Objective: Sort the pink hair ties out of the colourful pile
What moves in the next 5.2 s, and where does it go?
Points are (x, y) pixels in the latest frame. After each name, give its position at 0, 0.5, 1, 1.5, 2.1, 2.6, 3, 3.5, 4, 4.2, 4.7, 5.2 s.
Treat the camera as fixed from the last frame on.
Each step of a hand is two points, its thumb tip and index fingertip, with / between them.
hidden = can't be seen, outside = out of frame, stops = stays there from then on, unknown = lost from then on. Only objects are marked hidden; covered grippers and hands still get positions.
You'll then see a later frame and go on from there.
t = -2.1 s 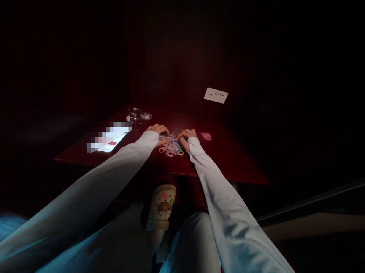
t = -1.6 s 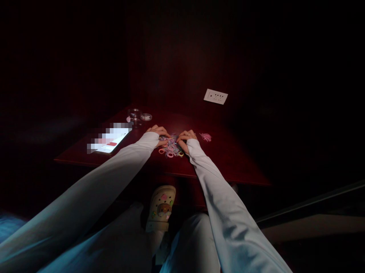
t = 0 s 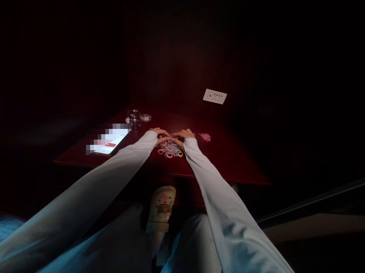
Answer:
pink hair tie: (172, 137) (174, 135) (214, 135) (212, 136) hidden hidden hidden hidden hidden hidden hidden hidden
purple hair tie: hidden hidden hidden hidden hidden (177, 141) (181, 134) (183, 131) hidden hidden hidden hidden
right hand: (171, 137)/(170, 136) (174, 132)/(174, 134) (214, 132)/(213, 135) (214, 132)/(212, 136) (187, 134)/(186, 134) (176, 141)/(175, 140) (182, 134)/(182, 134) (184, 130)/(185, 131) (180, 138)/(179, 136) stops

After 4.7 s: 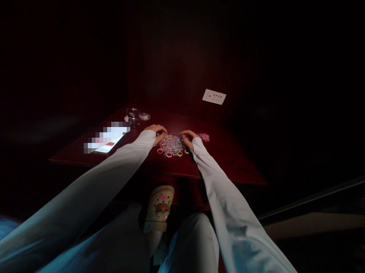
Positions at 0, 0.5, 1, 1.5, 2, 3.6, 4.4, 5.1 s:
left hand: (164, 135)/(166, 134) (163, 134)/(165, 134) (169, 135)/(170, 135) (169, 140)/(171, 136) (165, 139)/(165, 131) (163, 127)/(165, 130) (161, 122)/(165, 130) (159, 118)/(163, 129)

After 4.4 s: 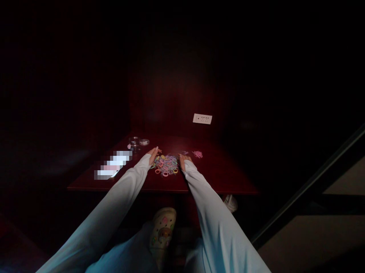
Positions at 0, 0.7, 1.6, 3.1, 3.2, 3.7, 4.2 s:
left hand: (157, 147)/(161, 153) (155, 144)/(159, 152) (163, 158)/(167, 159) (163, 158)/(165, 157) (163, 158)/(165, 158) (162, 157)/(164, 158) (163, 158)/(167, 153)

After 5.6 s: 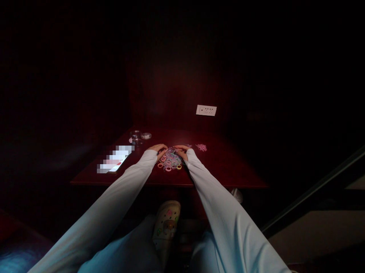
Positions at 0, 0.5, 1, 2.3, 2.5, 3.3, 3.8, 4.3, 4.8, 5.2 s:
left hand: (166, 150)/(167, 150) (166, 149)/(169, 149) (168, 152)/(172, 148) (170, 156)/(173, 156) (171, 156)/(171, 156) (160, 143)/(164, 147) (161, 144)/(164, 149) (162, 145)/(164, 149) stops
right hand: (174, 150)/(173, 148) (175, 151)/(173, 152) (188, 144)/(184, 146) (176, 153)/(174, 152) (174, 157)/(173, 154) (171, 160)/(173, 156) (176, 150)/(176, 153) (178, 147)/(175, 151) (180, 150)/(180, 152) (174, 157)/(176, 156)

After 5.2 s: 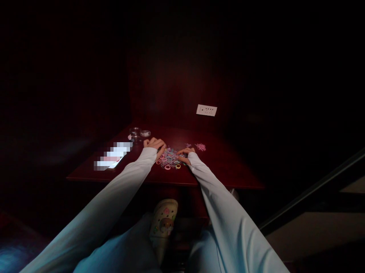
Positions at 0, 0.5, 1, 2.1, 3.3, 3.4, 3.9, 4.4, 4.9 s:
left hand: (164, 145)/(165, 149) (165, 146)/(165, 150) (158, 139)/(160, 142) (158, 141)/(160, 144) (154, 138)/(156, 143) stops
right hand: (174, 156)/(176, 155) (180, 147)/(180, 150) (182, 146)/(180, 146) (174, 150)/(169, 148) (169, 150)/(166, 148) (167, 151)/(164, 149) (165, 158)/(160, 158) (163, 159)/(162, 157) (164, 160)/(165, 160)

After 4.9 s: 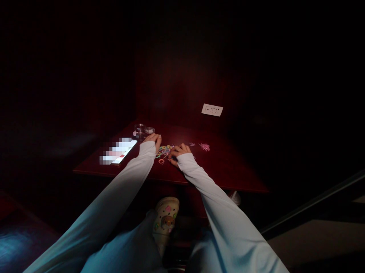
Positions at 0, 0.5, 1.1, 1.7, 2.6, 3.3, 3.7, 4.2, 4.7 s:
left hand: (158, 136)/(160, 142) (158, 131)/(160, 140) (157, 133)/(159, 140) (160, 141)/(164, 141) (160, 147)/(165, 145) (161, 149)/(164, 144) (160, 146)/(164, 143) (160, 146)/(164, 143) (164, 145)/(167, 146)
right hand: (168, 158)/(169, 158) (160, 160)/(155, 156) (173, 150)/(171, 151) (170, 150)/(169, 148) (167, 150)/(165, 148) (166, 149)/(165, 148) (162, 149)/(163, 148) (164, 145)/(164, 146) (171, 139)/(172, 142)

